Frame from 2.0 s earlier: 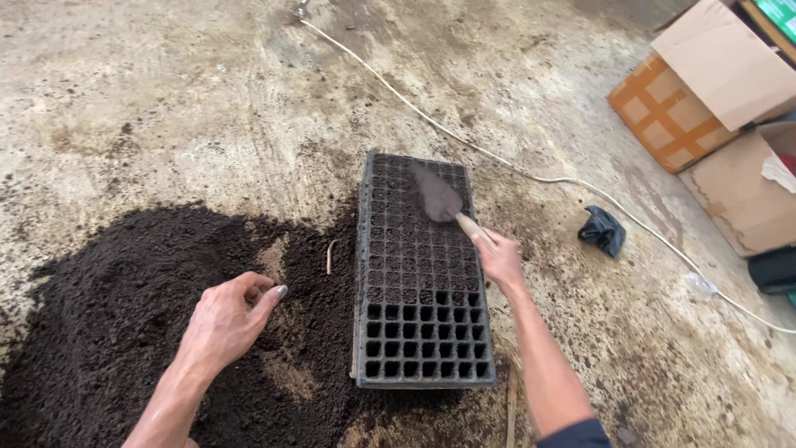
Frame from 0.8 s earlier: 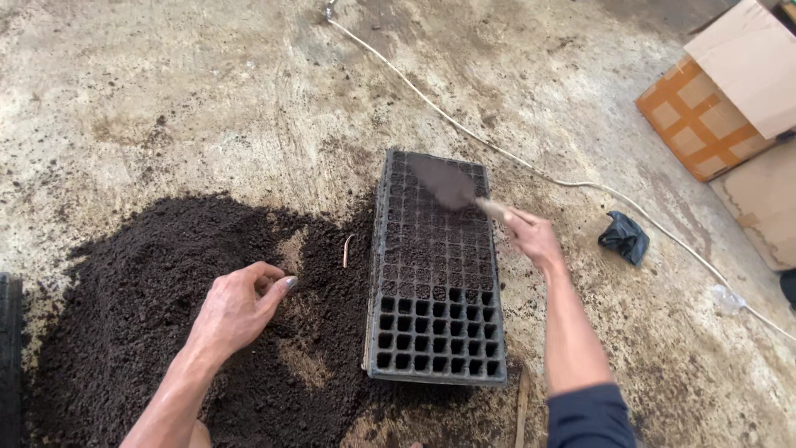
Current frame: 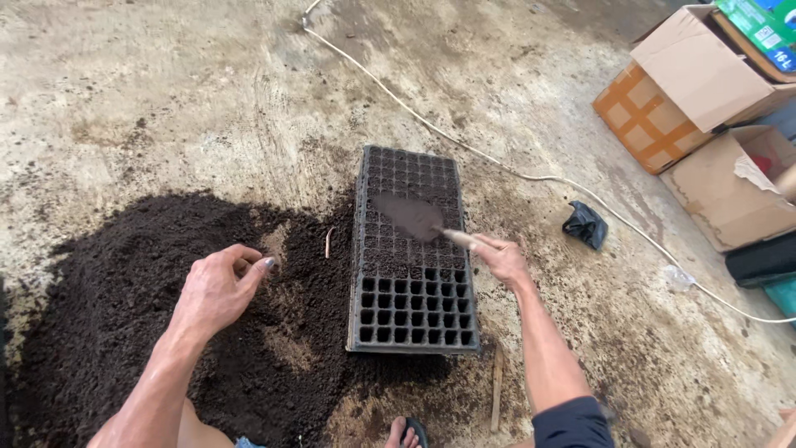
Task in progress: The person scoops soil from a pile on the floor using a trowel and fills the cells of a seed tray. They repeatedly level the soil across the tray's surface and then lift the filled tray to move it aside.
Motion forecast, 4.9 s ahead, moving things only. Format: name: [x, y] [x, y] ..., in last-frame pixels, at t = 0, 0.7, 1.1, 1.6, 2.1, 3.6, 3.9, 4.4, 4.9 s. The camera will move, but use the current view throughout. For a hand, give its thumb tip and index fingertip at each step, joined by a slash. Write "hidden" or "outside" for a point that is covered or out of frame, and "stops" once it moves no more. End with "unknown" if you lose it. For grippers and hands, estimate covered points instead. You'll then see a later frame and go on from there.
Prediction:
metal trowel with wooden handle: [427, 224] [348, 293] [401, 291] [415, 282] [487, 192] [470, 221] [459, 260] [440, 286] [273, 358]
left hand: [265, 264]/[260, 261] [268, 265]/[264, 262] [268, 266]/[265, 266] [275, 269]/[270, 266] [268, 277]/[262, 272] [276, 281]/[269, 277] [276, 278]/[270, 272] [277, 277]/[272, 271] [233, 286]/[225, 279]
right hand: [468, 249]/[474, 235] [364, 348]/[355, 348] [408, 344]/[406, 338] [426, 330]/[413, 335] [502, 216]/[510, 216] [513, 241]/[513, 232] [510, 279]/[501, 264] [488, 309]/[478, 296] [295, 413]/[306, 412]

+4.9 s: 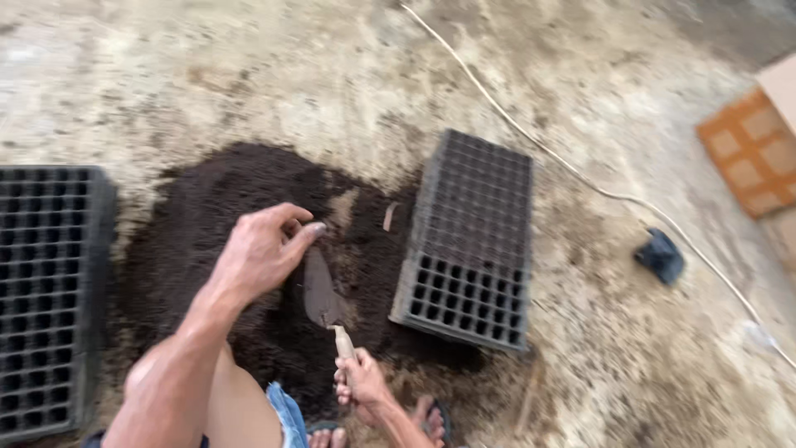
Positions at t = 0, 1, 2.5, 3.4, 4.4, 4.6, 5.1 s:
metal trowel with wooden handle: [326, 306] [296, 291] [358, 293] [538, 298] [525, 320] [531, 311] [553, 261]
left hand: [319, 228]/[311, 221] [273, 238]/[271, 227] [325, 220]/[314, 211] [366, 218]/[359, 210] [371, 221]/[362, 216] [370, 223]/[362, 219] [356, 221]/[350, 214]
right hand: [337, 360]/[347, 362] [309, 322]/[310, 348] [371, 329]/[365, 318] [537, 346]/[545, 336] [514, 375]/[533, 364] [521, 367]/[540, 350] [576, 295]/[581, 286]

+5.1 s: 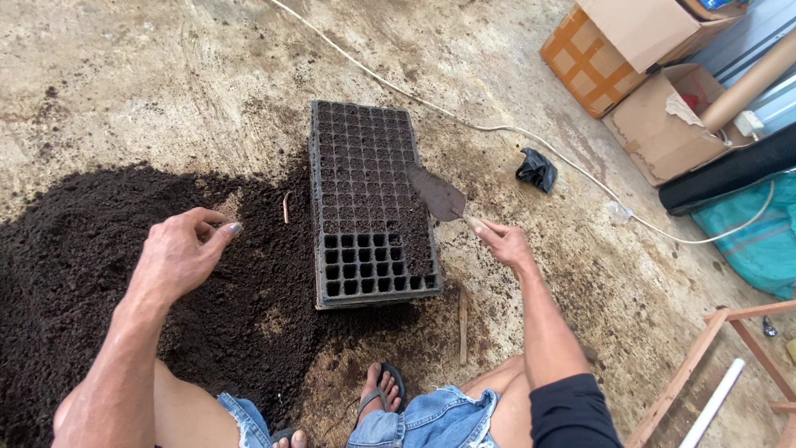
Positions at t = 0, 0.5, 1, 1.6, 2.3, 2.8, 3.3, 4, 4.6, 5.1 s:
metal trowel with wooden handle: [449, 205] [459, 262] [457, 264] [455, 230] [444, 268] [466, 261] [446, 294] [431, 262] [411, 251] [391, 232]
left hand: [235, 227]/[228, 221] [244, 225]/[239, 224] [247, 226]/[241, 225] [256, 227]/[245, 223] [253, 229]/[243, 225] [248, 230]/[241, 225] [256, 227]/[246, 224] [254, 225]/[245, 221] stops
right hand: [475, 229]/[478, 220] [498, 297]/[498, 282] [496, 308]/[498, 289] [483, 258]/[477, 245] [492, 294]/[483, 280] [500, 296]/[496, 286] [454, 347]/[461, 333] [458, 312]/[440, 301] [437, 295]/[416, 292] [420, 269]/[405, 272]

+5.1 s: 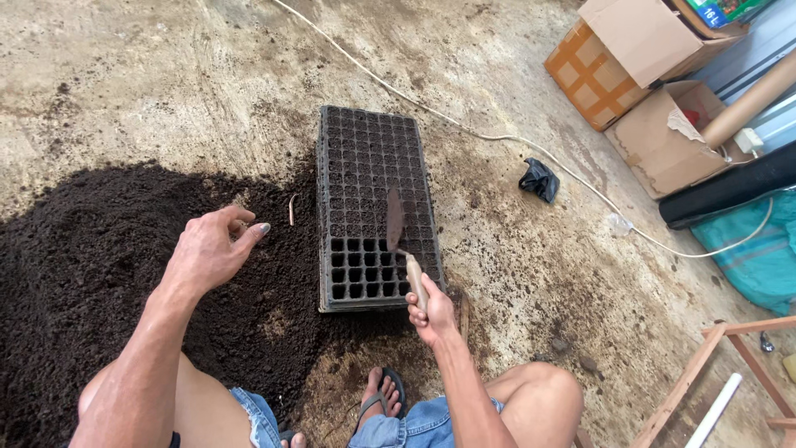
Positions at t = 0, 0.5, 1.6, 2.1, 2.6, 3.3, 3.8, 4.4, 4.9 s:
metal trowel with wooden handle: [397, 238] [375, 228] [283, 279] [271, 263] [252, 337] [434, 273] [445, 269] [390, 292] [404, 265]
left hand: [261, 225]/[251, 219] [260, 226]/[249, 219] [249, 230]/[239, 222] [158, 257]/[149, 248] [215, 233]/[207, 226] [270, 219]/[260, 215] [264, 221]/[256, 213] stops
right hand: [425, 275]/[409, 278] [404, 267]/[389, 268] [308, 328]/[313, 331] [283, 309]/[289, 284] [278, 382]/[272, 360] [431, 322]/[444, 306] [449, 319]/[459, 304] [425, 342]/[427, 323] [428, 309]/[429, 295]

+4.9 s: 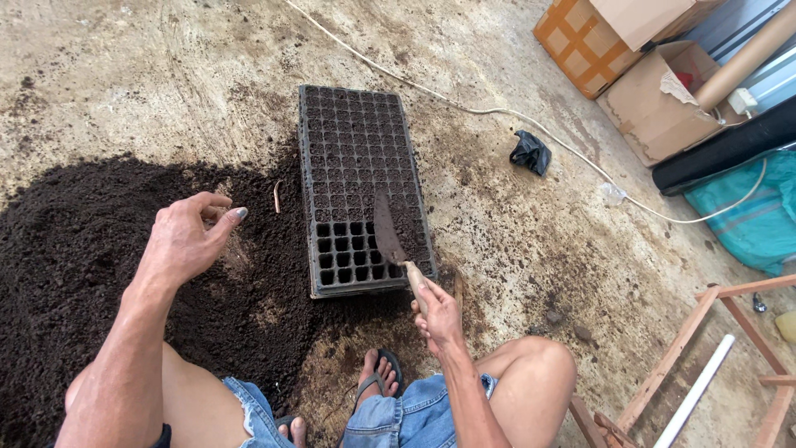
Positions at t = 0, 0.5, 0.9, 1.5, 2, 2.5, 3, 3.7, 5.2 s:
metal trowel with wooden handle: [393, 246] [402, 237] [416, 228] [446, 200] [437, 195] [438, 194] [447, 211] [439, 261] [438, 261]
left hand: [241, 212]/[233, 207] [242, 212]/[233, 205] [243, 212]/[234, 206] [229, 218]/[220, 212] [226, 218]/[215, 214] [223, 225]/[215, 218] [233, 222]/[225, 217] [251, 214]/[240, 208] [254, 214]/[244, 206]
right hand: [420, 289]/[421, 275] [431, 279]/[423, 270] [442, 278]/[434, 268] [471, 237]/[476, 228] [468, 231]/[471, 218] [480, 229]/[475, 203] [492, 245]/[488, 221] [484, 308]/[485, 283] [443, 316]/[461, 293]

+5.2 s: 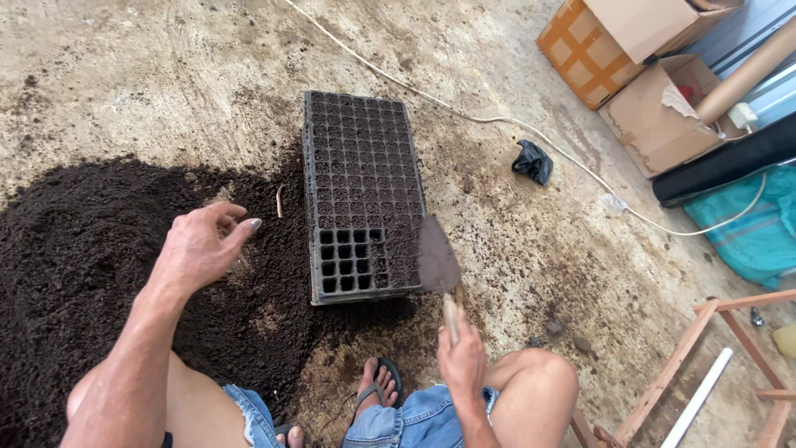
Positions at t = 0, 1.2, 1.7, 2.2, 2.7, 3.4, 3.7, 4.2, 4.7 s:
metal trowel with wooden handle: [439, 271] [339, 298] [295, 314] [232, 321] [323, 290] [434, 267] [398, 287] [407, 236] [419, 229]
left hand: [257, 223]/[246, 214] [241, 216]/[230, 212] [140, 256]/[130, 242] [134, 259]/[127, 243] [229, 222]/[220, 214] [239, 219]/[230, 213] stops
right hand: [444, 328]/[462, 305] [367, 356]/[370, 329] [313, 371]/[317, 341] [255, 372]/[265, 355] [349, 343]/[352, 328] [437, 320]/[450, 306] [406, 346]/[417, 327] [429, 275]/[433, 267] [446, 272]/[449, 261]

